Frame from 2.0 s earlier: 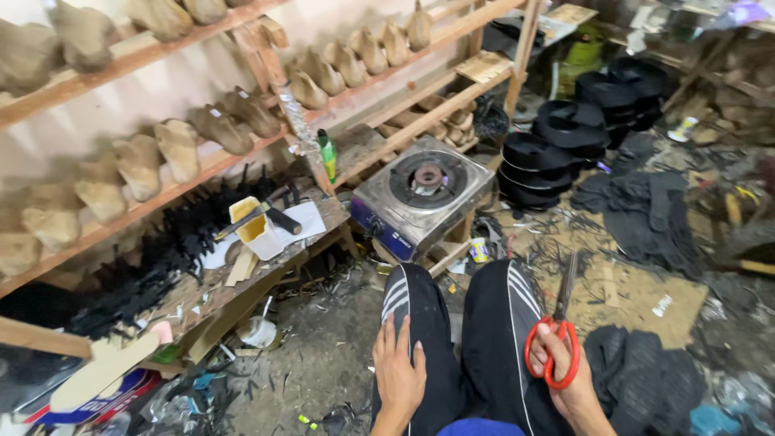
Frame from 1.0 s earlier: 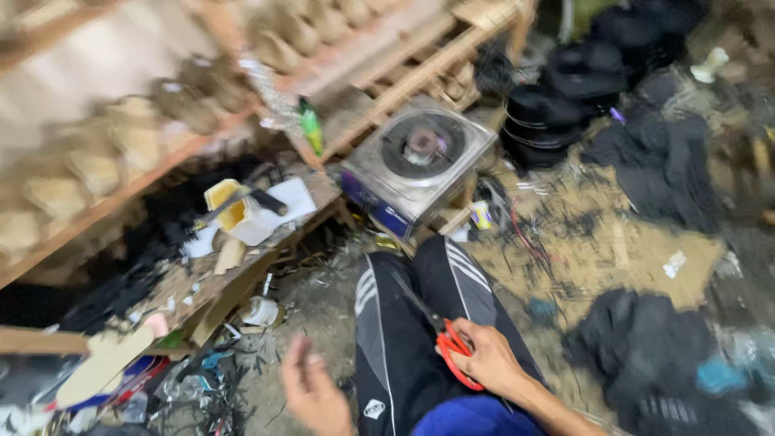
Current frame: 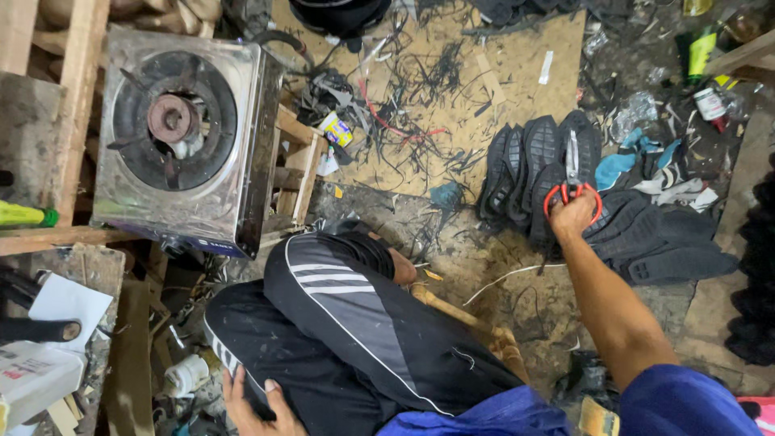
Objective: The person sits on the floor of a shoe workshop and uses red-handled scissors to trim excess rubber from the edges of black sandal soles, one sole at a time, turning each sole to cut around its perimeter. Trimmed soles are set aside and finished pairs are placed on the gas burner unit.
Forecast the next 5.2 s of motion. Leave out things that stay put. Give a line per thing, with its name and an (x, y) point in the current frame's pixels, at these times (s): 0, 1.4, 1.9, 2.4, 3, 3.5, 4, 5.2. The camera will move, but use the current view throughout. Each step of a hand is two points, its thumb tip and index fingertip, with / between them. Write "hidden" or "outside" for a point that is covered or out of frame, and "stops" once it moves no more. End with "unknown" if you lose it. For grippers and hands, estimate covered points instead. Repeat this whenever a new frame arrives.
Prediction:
red-handled scissors: (572, 184) (399, 172) (124, 174) (170, 187) (234, 129) (243, 128) (305, 283) (361, 344)
black rubber sole: hidden (366, 167) (108, 215) (190, 230) (199, 228) (146, 251) (189, 317) (148, 404)
black rubber sole: hidden (362, 152) (109, 193) (190, 208) (183, 178) stops
black rubber sole: hidden (371, 159) (102, 199) (175, 211) (191, 193) stops
left hand: (269, 382)/(239, 370) (239, 359)/(205, 341) (167, 269)/(137, 250) (230, 255)/(210, 243) (220, 240)/(187, 232) (191, 278)/(153, 267) (240, 357)/(202, 332) (184, 414)/(158, 400)
right hand: (557, 180)/(589, 168) (378, 212)/(401, 150) (134, 248)/(140, 165) (188, 214)/(189, 174) (225, 151)/(232, 135) (228, 155)/(233, 139) (304, 317)/(306, 300) (365, 376)/(368, 349)

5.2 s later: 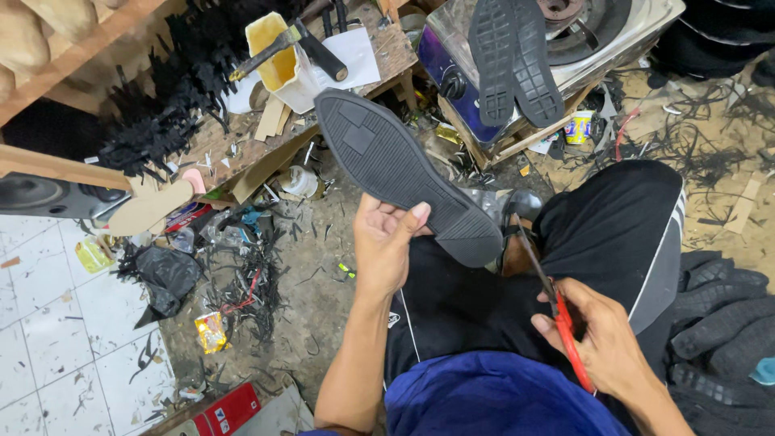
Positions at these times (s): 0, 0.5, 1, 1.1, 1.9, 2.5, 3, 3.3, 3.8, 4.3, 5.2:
red-handled scissors: (552, 294) (539, 289) (536, 295) (535, 293) (533, 299) (526, 286) (541, 275) (534, 283) (505, 265) (510, 272) (513, 269)
black rubber sole: (406, 173) (408, 181) (411, 189) (416, 196) (454, 228) (457, 248) (457, 245) (443, 255) (449, 251) (438, 253) (443, 255)
left hand: (422, 204)/(408, 178) (429, 220)/(416, 193) (431, 224)/(420, 196) (437, 228)/(426, 201) (443, 238)/(443, 212) (460, 254)/(455, 221) (454, 254)/(449, 215) (422, 233)/(406, 190) (437, 247)/(419, 206) (426, 240)/(414, 208) (435, 256)/(431, 216)
right hand: (533, 319)/(549, 303) (517, 317)/(548, 293) (520, 325)/(548, 305) (518, 322)/(546, 303) (519, 314)/(537, 305) (509, 300)/(529, 292) (527, 313)/(516, 290) (514, 317)/(522, 303) (473, 307)/(515, 253) (482, 312)/(529, 284) (488, 307)/(532, 281)

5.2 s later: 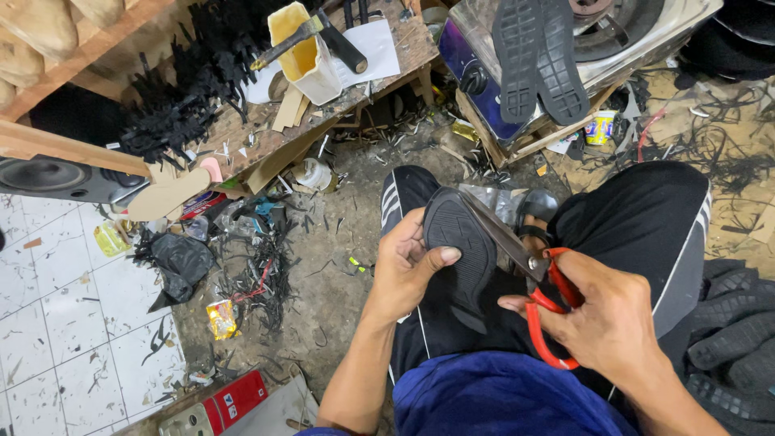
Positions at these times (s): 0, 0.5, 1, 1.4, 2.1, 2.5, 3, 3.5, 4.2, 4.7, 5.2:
red-handled scissors: (536, 268) (535, 263) (542, 273) (553, 291) (540, 276) (510, 268) (514, 277) (514, 271) (514, 282) (507, 290) (506, 281)
black rubber sole: (464, 251) (461, 256) (444, 258) (425, 261) (390, 206) (398, 211) (393, 203) (409, 209) (402, 209) (389, 216) (406, 221)
left hand: (456, 251)/(453, 210) (452, 260)/(455, 209) (434, 261)/(455, 216) (414, 266)/(434, 237) (405, 227)/(387, 191) (422, 234)/(390, 194) (420, 230)/(385, 186) (445, 248)/(414, 197) (436, 245)/(400, 190) (410, 234)/(377, 182) (411, 238)/(393, 192)
right hand: (508, 305)/(556, 281) (507, 305)/(551, 265) (515, 318)/(575, 287) (546, 332)/(601, 311) (518, 306)/(541, 296) (486, 310)/(530, 261) (491, 321)/(541, 292) (491, 317)/(536, 285) (490, 322)/(547, 303) (488, 325)/(521, 289) (487, 315)/(542, 307)

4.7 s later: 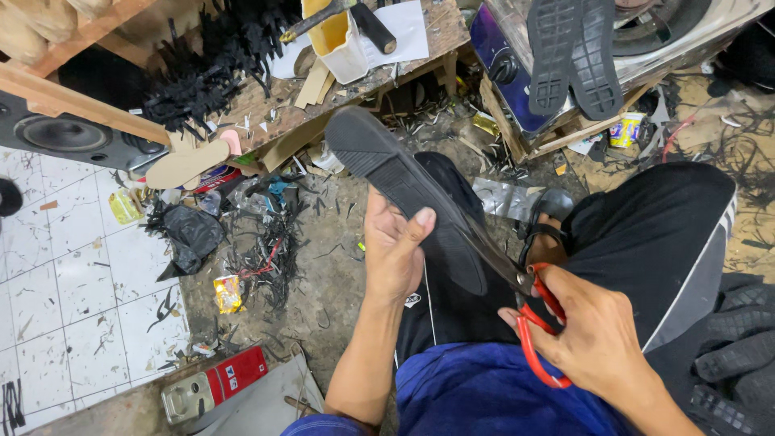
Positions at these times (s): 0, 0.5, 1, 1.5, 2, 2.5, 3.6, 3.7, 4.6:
red-handled scissors: (523, 282) (524, 273) (522, 268) (524, 260) (526, 267) (523, 253) (537, 262) (542, 266) (564, 290)
black rubber sole: (412, 197) (428, 204) (452, 233) (460, 240) (459, 246) (475, 256) (455, 242) (451, 244) (429, 259)
left hand: (432, 217)/(402, 163) (432, 221)/(416, 175) (451, 228)/(421, 182) (463, 242)/(438, 187) (460, 241)/(442, 187) (477, 256)/(467, 201) (463, 253)/(437, 182) (460, 255)/(421, 169) (447, 277)/(410, 156)
right hand: (501, 315)/(538, 282) (501, 305)/(559, 301) (510, 302)/(548, 286) (511, 296)/(554, 276) (507, 299)/(558, 294) (514, 285)/(549, 272) (515, 311)/(569, 268) (521, 313)/(578, 275) (568, 340)/(614, 308)

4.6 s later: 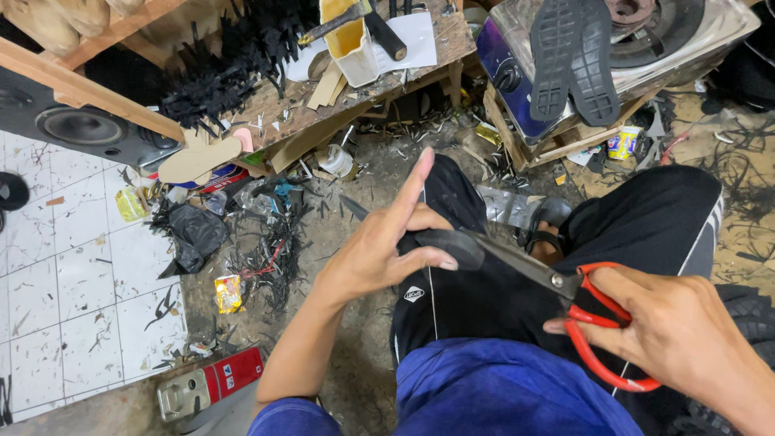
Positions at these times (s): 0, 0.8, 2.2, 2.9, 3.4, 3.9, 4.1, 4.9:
red-handled scissors: (563, 285) (525, 280) (505, 341) (518, 314) (517, 268) (535, 249) (567, 248) (585, 237)
black rubber sole: (436, 245) (399, 228) (321, 261) (361, 246) (388, 197) (432, 148) (437, 153) (472, 221)
left hand: (452, 264)/(422, 146) (428, 246)/(408, 201) (404, 301)/(378, 231) (389, 280)/(381, 214) (390, 226)/(406, 202) (402, 194)/(445, 175) (419, 183)/(465, 149) (528, 217)/(464, 199)
right hand: (567, 333)/(611, 302) (496, 320)/(542, 274) (468, 382)/(532, 345) (489, 349)/(541, 328) (491, 303)/(530, 267) (512, 283)/(546, 252) (544, 284)/(572, 253) (552, 264)/(603, 246)

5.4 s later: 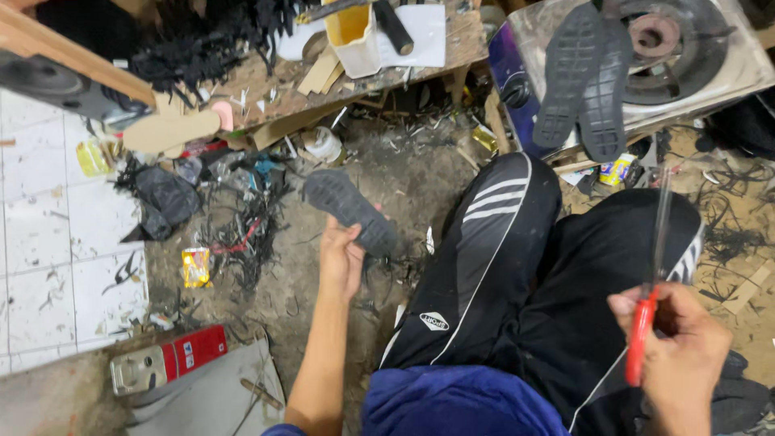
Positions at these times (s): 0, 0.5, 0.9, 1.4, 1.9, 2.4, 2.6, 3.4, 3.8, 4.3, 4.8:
red-handled scissors: (650, 291) (693, 277) (690, 290) (701, 296) (680, 278) (605, 257) (584, 271) (540, 315) (541, 325) (557, 372) (541, 310)
black rubber sole: (351, 211) (365, 219) (379, 222) stops
black rubber sole: (569, 75) (569, 75) (575, 62) (577, 74) (539, 125) (503, 190) (501, 198) (457, 206) (450, 214) (483, 242) (491, 278)
left hand: (360, 227)/(353, 199) (412, 207)/(406, 190) (572, 116)/(547, 82) (583, 145)/(568, 86) (534, 176)/(535, 122) (507, 242)/(503, 180) (492, 215)/(486, 174) (461, 241)/(439, 181) (458, 240)/(435, 179) (467, 243)/(453, 191) (475, 248)/(472, 206)
right hand: (617, 296)/(632, 303) (686, 288)/(652, 300) (678, 301)/(642, 298) (686, 308)/(650, 303) (655, 283)/(636, 295) (575, 296)/(565, 286) (552, 307)/(539, 298) (516, 346)/(550, 326) (524, 348)/(547, 341) (521, 334)/(521, 323) (523, 322)/(541, 332)

